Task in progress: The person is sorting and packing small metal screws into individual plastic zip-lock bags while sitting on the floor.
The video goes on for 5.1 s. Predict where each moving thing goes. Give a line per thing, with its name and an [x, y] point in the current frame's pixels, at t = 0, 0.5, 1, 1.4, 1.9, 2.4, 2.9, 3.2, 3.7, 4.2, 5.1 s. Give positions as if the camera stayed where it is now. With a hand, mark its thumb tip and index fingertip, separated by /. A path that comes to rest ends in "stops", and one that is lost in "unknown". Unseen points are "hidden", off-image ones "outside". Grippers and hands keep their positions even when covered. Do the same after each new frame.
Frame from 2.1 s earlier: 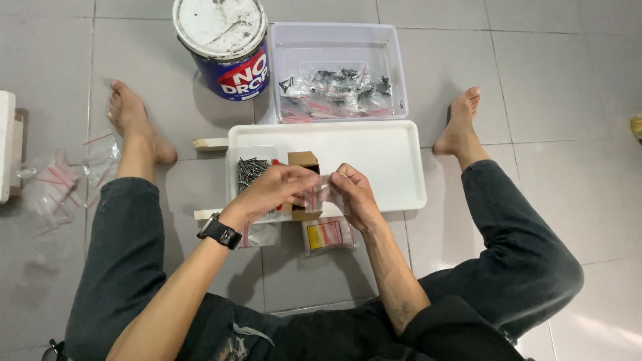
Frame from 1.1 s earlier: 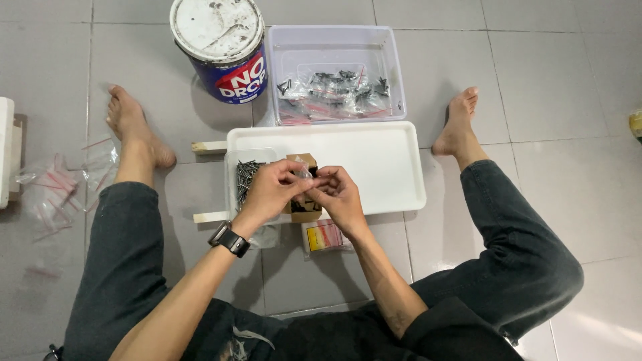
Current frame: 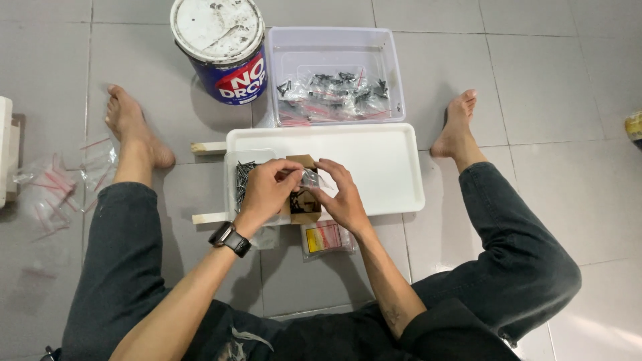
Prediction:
small clear zip-lock bag: [309, 179] [307, 175] [306, 178] [302, 178] [303, 178] [305, 174] [298, 163] [299, 162] [301, 170] [306, 175] [302, 172]
left hand: [298, 175]/[302, 170] [296, 172]/[296, 164] [290, 175]/[292, 172] [289, 176]/[298, 176] [290, 179]/[302, 176] [294, 172]/[300, 165] [284, 163]/[291, 155] [289, 163]/[293, 154] [290, 171]/[302, 163] [298, 181]/[305, 170] [291, 172]/[301, 166]
right hand: [309, 189]/[315, 162] [317, 180]/[319, 176] [306, 197]/[317, 160] [303, 190]/[304, 180] [307, 187]/[306, 182] [316, 180]/[313, 177] [309, 195]/[306, 189] [307, 196]/[303, 191] [323, 176]/[323, 169] [316, 182]/[315, 163] [310, 205]/[307, 201]

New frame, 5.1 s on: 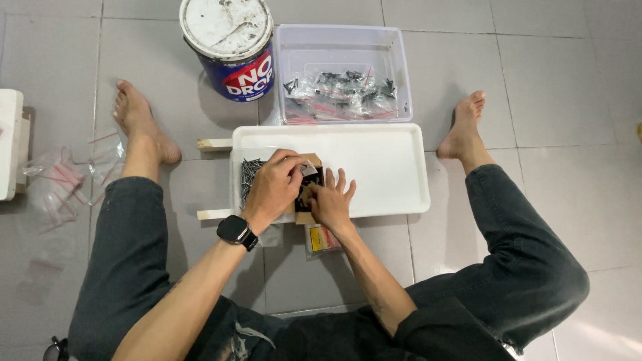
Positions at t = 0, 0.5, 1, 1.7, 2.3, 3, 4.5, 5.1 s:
small clear zip-lock bag: [307, 168] [309, 172] [309, 175] [298, 159] [296, 158] [310, 171] [298, 161] [309, 171]
small black screw: hidden [327, 165] [312, 171] hidden hidden hidden hidden hidden
small black screw: hidden hidden hidden hidden hidden hidden [340, 148] [324, 161]
left hand: [296, 168]/[306, 163] [297, 173]/[307, 167] [302, 179]/[309, 172] [279, 158]/[290, 152] [285, 162]/[292, 150] [298, 171]/[307, 160] [278, 159]/[278, 150] [301, 172]/[307, 158]
right hand: [313, 202]/[311, 198] [331, 169]/[328, 163] [317, 178]/[312, 168] [323, 210]/[322, 195] [313, 201]/[318, 194] [326, 164]/[324, 156] [342, 153]/[340, 146] [329, 166]/[334, 147]

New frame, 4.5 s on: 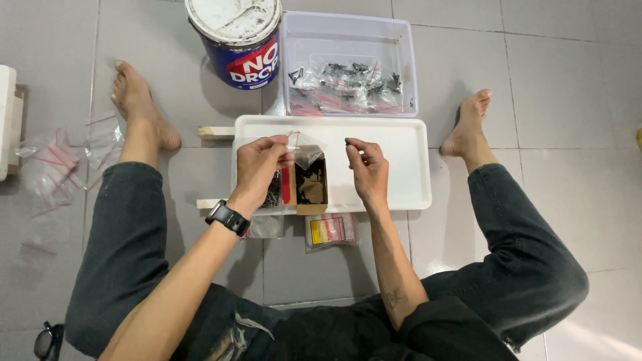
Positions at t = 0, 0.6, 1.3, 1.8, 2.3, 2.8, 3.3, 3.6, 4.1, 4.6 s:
small clear zip-lock bag: [304, 152] [316, 163] [306, 152] [307, 153] [309, 156] [309, 157] [300, 144] [302, 146] [315, 163] [318, 163]
small black screw: [347, 141] [333, 154] hidden hidden hidden hidden hidden hidden hidden hidden
left hand: [284, 150]/[285, 141] [308, 163]/[315, 150] [297, 153]/[303, 141] [296, 154]/[304, 145] [298, 155]/[308, 145] [298, 157]/[307, 147] [289, 147]/[295, 134] [290, 150]/[296, 135] [308, 164]/[315, 153] [303, 164]/[313, 154]
right hand: [349, 147]/[347, 139] [337, 159]/[344, 139] [320, 182]/[320, 175] [317, 176]/[320, 172] [335, 157]/[336, 153] [334, 153]/[330, 146] [313, 177]/[317, 171] [312, 179]/[315, 174] [333, 163]/[335, 157] [330, 171]/[330, 144]

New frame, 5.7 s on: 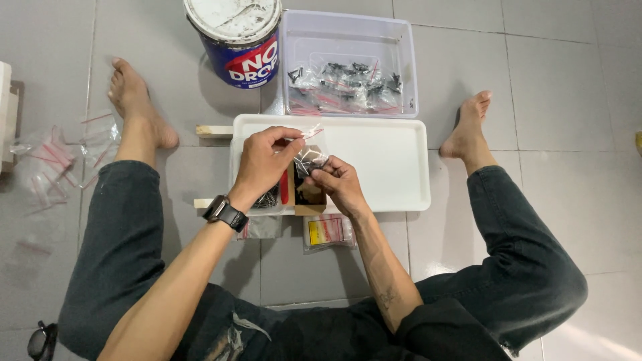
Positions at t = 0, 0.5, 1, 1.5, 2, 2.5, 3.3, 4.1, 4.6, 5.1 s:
small clear zip-lock bag: [310, 153] [308, 155] [315, 162] [319, 171] [318, 170] [320, 172] [312, 179] [316, 179] [367, 116] hidden
left hand: [299, 144]/[301, 136] [295, 141]/[298, 135] [310, 154]/[312, 139] [321, 171]/[318, 166] [319, 174]/[315, 171] [317, 173]/[312, 175] [308, 169]/[305, 169] [310, 172]/[306, 175] [299, 157]/[306, 147] [297, 162]/[302, 151]
right hand: [316, 175]/[316, 165] [306, 182]/[309, 164] [327, 162]/[325, 158] [320, 164]/[320, 162] [321, 166]/[320, 166] [320, 166]/[319, 167] [318, 174]/[315, 165] [320, 175]/[323, 169] [376, 114]/[373, 105] [378, 137]/[379, 134]

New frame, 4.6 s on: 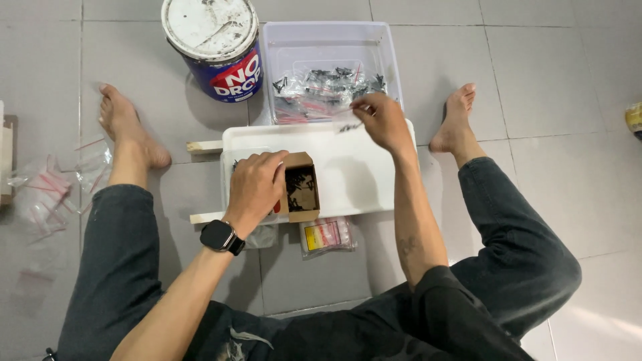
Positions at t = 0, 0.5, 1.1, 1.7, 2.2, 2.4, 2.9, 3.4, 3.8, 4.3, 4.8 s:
small clear zip-lock bag: hidden hidden hidden hidden hidden hidden hidden [251, 235] [292, 214] [306, 185] [308, 172]
left hand: [282, 164]/[288, 154] [281, 170]/[286, 159] [276, 168]/[272, 168] [286, 163]/[276, 172] [297, 157]/[285, 167] [291, 161]/[280, 168] [284, 160]/[278, 174] [285, 153]/[283, 168] [291, 171]/[295, 163] [297, 183]/[301, 171] [308, 185]/[305, 170]
right hand: [356, 115]/[351, 107] [362, 138]/[363, 135] [306, 227]/[309, 228] [265, 239]/[262, 233] [260, 238]/[263, 236] [262, 238]/[265, 236] [263, 236]/[265, 236] [264, 238]/[267, 238] [302, 218]/[309, 213] [314, 189]/[311, 166] [311, 176]/[323, 157]

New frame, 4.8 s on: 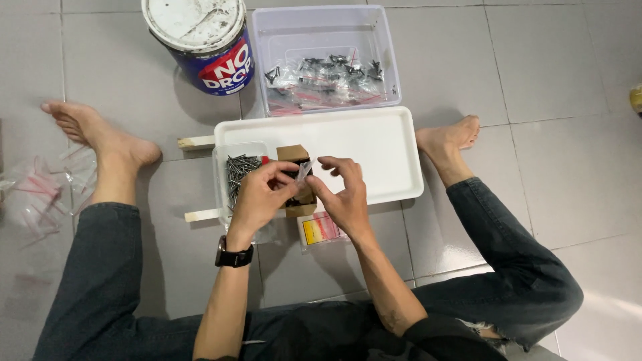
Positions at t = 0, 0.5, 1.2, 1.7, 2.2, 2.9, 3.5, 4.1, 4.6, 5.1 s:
small clear zip-lock bag: [303, 174] [305, 174] [304, 169] [301, 170] [302, 168] [291, 168] [290, 166] [295, 169] [299, 175] [291, 168]
left hand: [303, 188]/[300, 172] [301, 182]/[305, 173] [304, 183]/[307, 176] [297, 180]/[299, 173] [301, 177]/[299, 173] [277, 170]/[280, 167] [278, 171]/[284, 162] [284, 173]/[294, 160] [291, 178]/[300, 169] [274, 171]/[286, 163]
right hand: [306, 179]/[319, 158] [311, 187]/[307, 172] [309, 175]/[310, 170] [305, 186]/[304, 177] [307, 185]/[307, 173] [304, 179]/[306, 178] [297, 189]/[293, 180] [320, 164]/[315, 157] [311, 174]/[298, 158] [309, 170]/[311, 153]

